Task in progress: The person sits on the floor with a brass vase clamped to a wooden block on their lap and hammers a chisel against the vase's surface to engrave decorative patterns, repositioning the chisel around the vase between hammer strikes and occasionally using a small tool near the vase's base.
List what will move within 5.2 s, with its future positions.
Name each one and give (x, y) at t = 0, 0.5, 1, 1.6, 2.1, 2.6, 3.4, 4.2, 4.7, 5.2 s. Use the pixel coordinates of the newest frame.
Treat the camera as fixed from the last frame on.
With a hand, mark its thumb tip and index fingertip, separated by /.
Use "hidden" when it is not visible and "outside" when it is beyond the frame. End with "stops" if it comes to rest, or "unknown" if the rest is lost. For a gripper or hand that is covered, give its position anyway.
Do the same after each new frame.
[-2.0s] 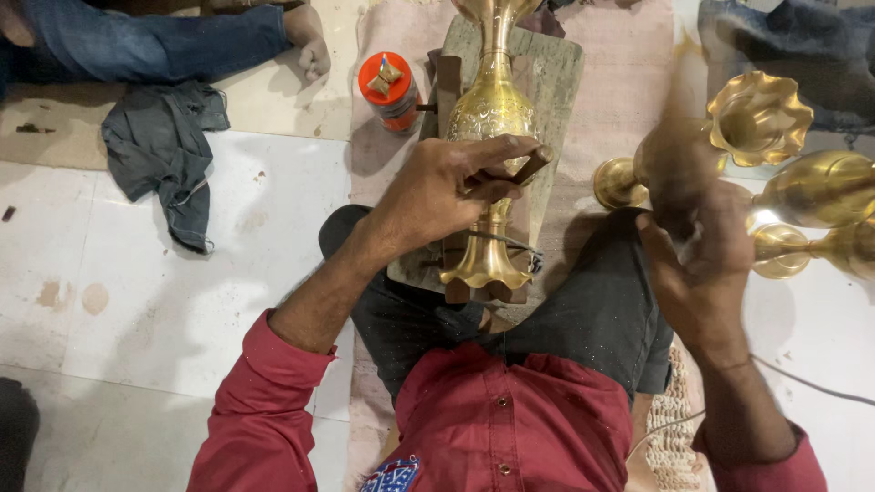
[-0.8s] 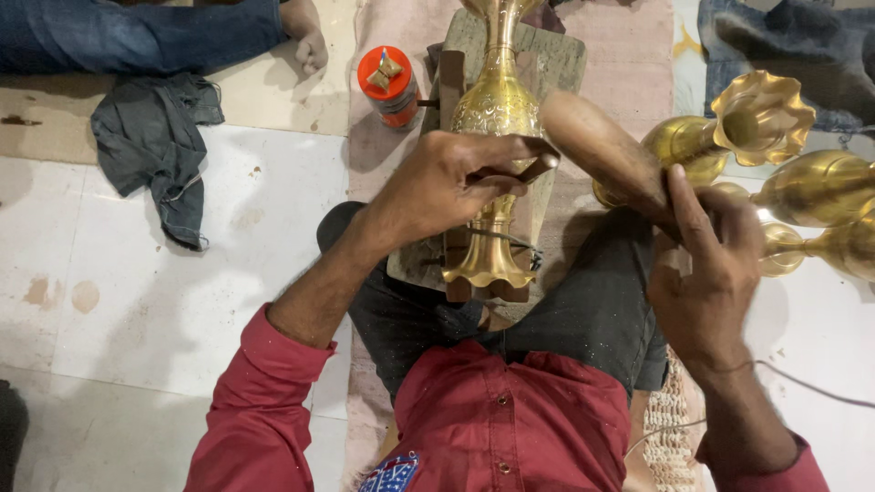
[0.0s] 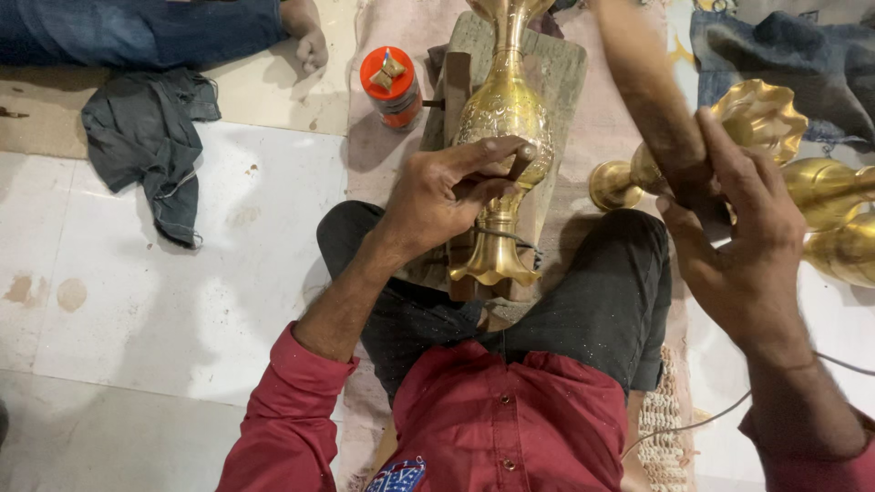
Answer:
flat wooden mallet stick: (659, 109) (602, 157) (624, 151) (621, 158) (721, 135) (600, 156) (583, 131) (590, 135) (578, 115) (593, 138)
small chisel with red tip: (518, 165) (519, 167) (522, 164) (520, 168) (527, 166) (480, 165) (480, 166) (483, 168) (482, 162) (484, 169)
left hand: (506, 192)/(518, 143) (512, 189)/(522, 149) (513, 192)/(519, 132) (511, 190)/(531, 143) (512, 189)/(530, 145) (486, 190)/(478, 141) (486, 182)/(481, 156) (488, 183)/(480, 165) (482, 188)/(480, 153) (486, 185)/(482, 175)
right hand: (667, 201)/(704, 119) (679, 197)/(654, 152) (675, 212)/(683, 150) (684, 215)/(679, 163) (676, 217)/(724, 164) (664, 206)/(634, 153) (684, 164)/(619, 112) (696, 158)/(637, 122) (676, 163)/(639, 100) (691, 159)/(641, 125)

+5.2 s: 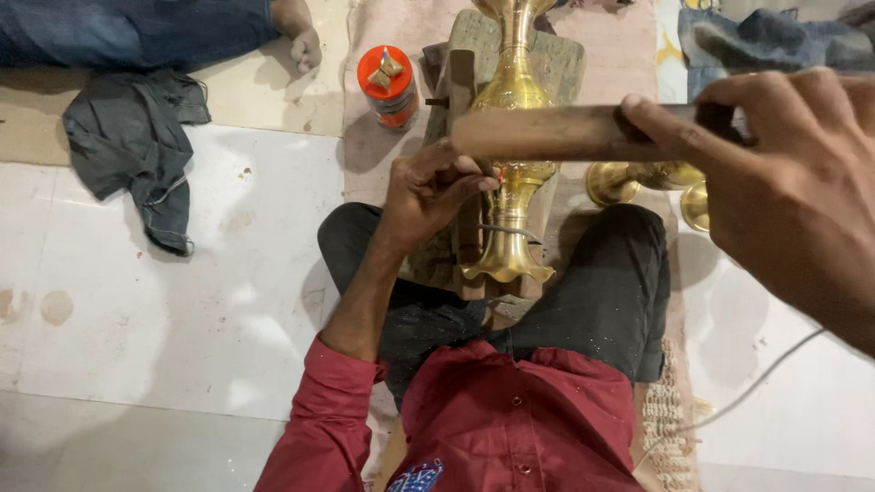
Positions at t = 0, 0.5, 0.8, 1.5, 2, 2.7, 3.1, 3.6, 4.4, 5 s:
flat wooden mallet stick: (599, 133) (606, 133) (602, 123) (621, 179) (620, 199) (644, 211) (671, 226) (640, 208) (748, 193) (657, 200)
small chisel with red tip: (487, 167) (484, 164) (482, 162) (540, 160) (566, 175) (563, 170) (566, 172) (557, 172) stops
left hand: (489, 182)/(485, 173) (481, 181)/(475, 140) (485, 183)/(483, 147) (535, 190)/(546, 143) (545, 186)/(585, 156) (544, 182)/(582, 148) (546, 184)/(586, 150) (536, 183)/(580, 152) (535, 176)/(580, 148) (535, 192)/(572, 159)
right hand: (696, 152)/(647, 118) (699, 163)/(669, 117) (688, 193)/(664, 119) (639, 251)/(664, 190) (627, 263)/(653, 205) (662, 272)/(690, 219) (654, 271)/(680, 227) (658, 272)/(680, 226) (676, 268)/(755, 217) (686, 266)/(717, 213)

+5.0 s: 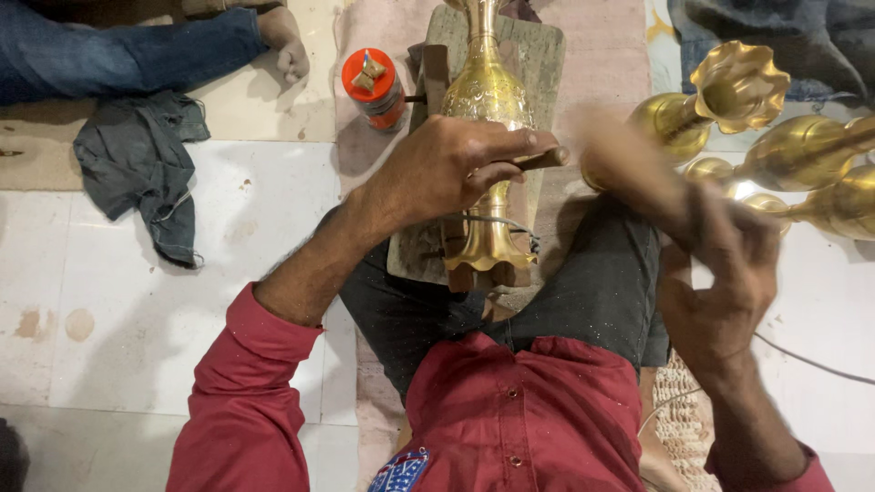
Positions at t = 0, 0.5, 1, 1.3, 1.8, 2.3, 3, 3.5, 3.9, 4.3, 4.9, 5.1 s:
flat wooden mallet stick: (645, 180) (697, 180) (704, 168) (611, 178) (613, 173) (604, 183) (595, 160) (630, 234) (504, 312) (545, 247) (584, 228) (631, 220)
small chisel with red tip: (536, 161) (527, 164) (518, 164) (503, 169) (497, 172) (467, 180) (482, 172) (398, 239) (436, 266) (449, 270) (361, 227) (376, 202)
left hand: (521, 181)/(554, 145) (515, 183)/(543, 136) (508, 180)/(529, 139) (507, 182)/(514, 156) (498, 180)/(504, 158) (478, 177)/(492, 157) (485, 179)/(494, 168) (389, 218)/(389, 214) (466, 265)/(453, 247) (453, 266)/(450, 248) (370, 201)/(375, 205) (384, 206)/(387, 192)
right hand: (682, 245)/(706, 188) (681, 233)/(732, 180) (685, 227)/(742, 178) (692, 218)/(663, 183) (703, 215)/(680, 183) (685, 210)/(664, 180) (692, 212)/(658, 175) (579, 273)/(595, 261) (526, 281)/(537, 261) (527, 254)/(542, 248) (547, 268)/(561, 251) (602, 239)/(611, 230)

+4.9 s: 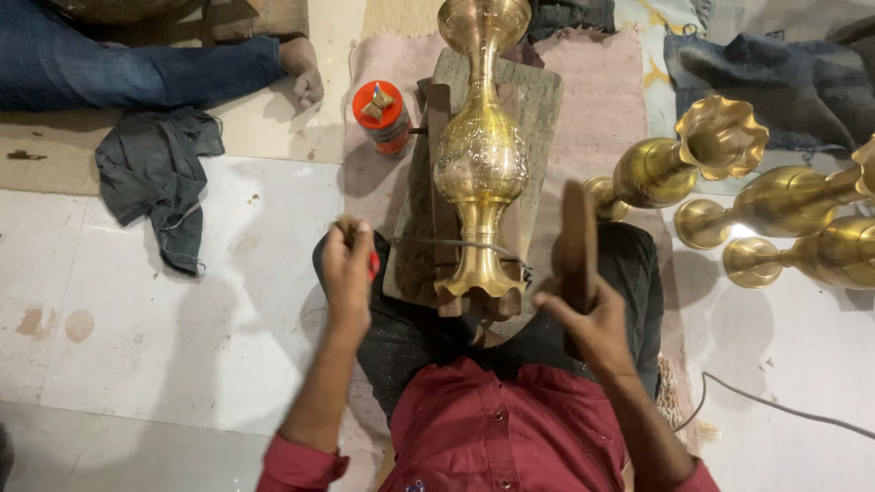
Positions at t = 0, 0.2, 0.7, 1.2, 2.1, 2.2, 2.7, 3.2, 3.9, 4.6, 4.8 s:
flat wooden mallet stick: (578, 260) (623, 255) (622, 208) (597, 198) (653, 178) (613, 184) (625, 188) (676, 199) (633, 185) (626, 178) (622, 184)
small chisel with red tip: (361, 246) (376, 223) (471, 197) (517, 194) (527, 191) (528, 191) (529, 191) (526, 190) (523, 191) (517, 192) (512, 194)
left hand: (371, 221)/(376, 226) (384, 227)/(388, 214) (476, 214)/(478, 174) (515, 221)/(529, 173) (515, 219)/(529, 175) (519, 216)/(534, 171) (507, 210)/(533, 172) (502, 212)/(530, 170) (502, 211)/(531, 173) (501, 215)/(521, 170) (498, 218)/(524, 176)
right hand: (540, 297)/(554, 281) (595, 271)/(604, 263) (592, 276)/(624, 230) (606, 251)/(628, 192) (628, 242)/(657, 182) (633, 243)/(649, 185) (650, 246)/(661, 189) (669, 246)/(687, 177) (675, 240)/(671, 186) (702, 225)/(683, 185) (692, 225)/(685, 184)

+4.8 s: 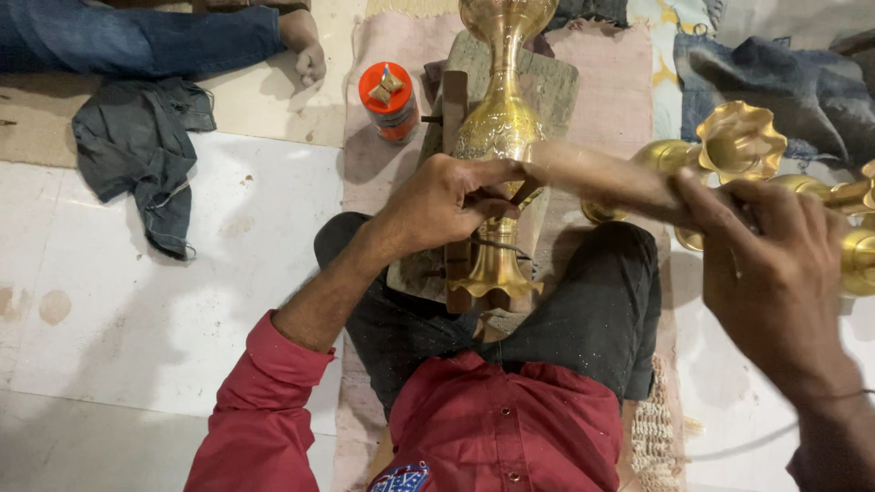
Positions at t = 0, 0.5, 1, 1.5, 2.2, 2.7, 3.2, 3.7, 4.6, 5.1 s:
flat wooden mallet stick: (636, 186) (631, 181) (619, 179) (603, 175) (592, 225) (596, 221) (675, 248) (636, 238) (626, 217) (631, 214)
small chisel with red tip: (524, 190) (516, 194) (504, 195) (489, 197) (539, 184) (548, 192) (542, 190) (547, 189) (534, 189) (536, 189)
left hand: (507, 213)/(538, 172) (506, 217)/(530, 176) (499, 214)/(516, 169) (494, 217)/(497, 192) (532, 204)/(556, 165) (528, 202)/(561, 182) (526, 193)/(563, 173) (526, 196)/(567, 173) (520, 198)/(558, 169) (524, 202)/(557, 172)
right hand: (703, 230)/(702, 189) (708, 224)/(689, 176) (698, 217)/(671, 170) (694, 215)/(654, 158) (606, 283)/(633, 228) (618, 279)/(632, 227) (643, 281)/(698, 236) (642, 285)/(683, 246) (663, 281)/(687, 240) (662, 279)/(686, 236)

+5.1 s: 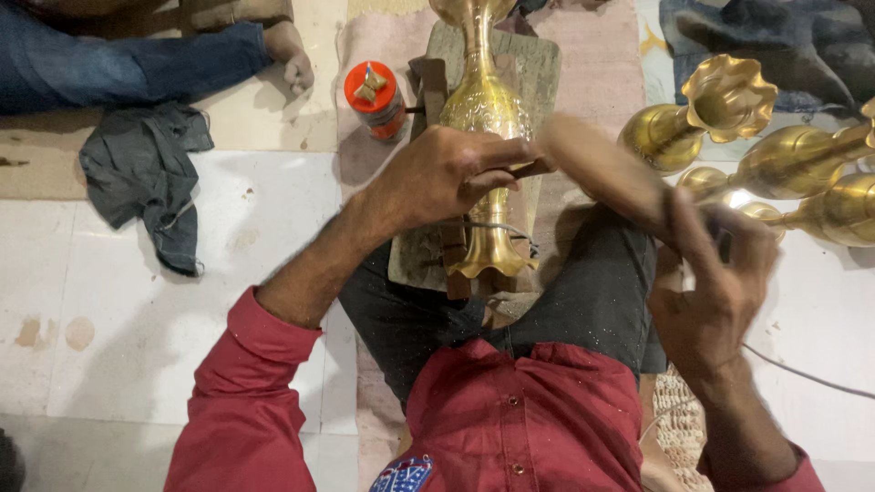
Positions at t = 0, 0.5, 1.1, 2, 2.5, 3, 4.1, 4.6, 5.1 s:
flat wooden mallet stick: (626, 184) (686, 189) (617, 176) (599, 178) (600, 176) (601, 169) (585, 222) (622, 205) (596, 216)
small chisel with red tip: (528, 169) (521, 171) (514, 172) (493, 178) (484, 179) (488, 162) (551, 179) (551, 178) (543, 180)
left hand: (517, 184)/(546, 150) (515, 190)/(539, 152) (510, 186)/(526, 155) (491, 185)/(502, 164) (482, 186)/(491, 169) (484, 187)/(491, 172) (526, 197)/(569, 161) (535, 194)/(569, 161) (523, 190)/(563, 163)
right hand: (665, 247)/(682, 200) (682, 244)/(698, 196) (675, 233)/(673, 189) (671, 217)/(653, 180) (674, 213)/(660, 181) (678, 223)/(661, 175) (593, 266)/(606, 212) (631, 262)/(663, 213) (617, 265)/(629, 206)

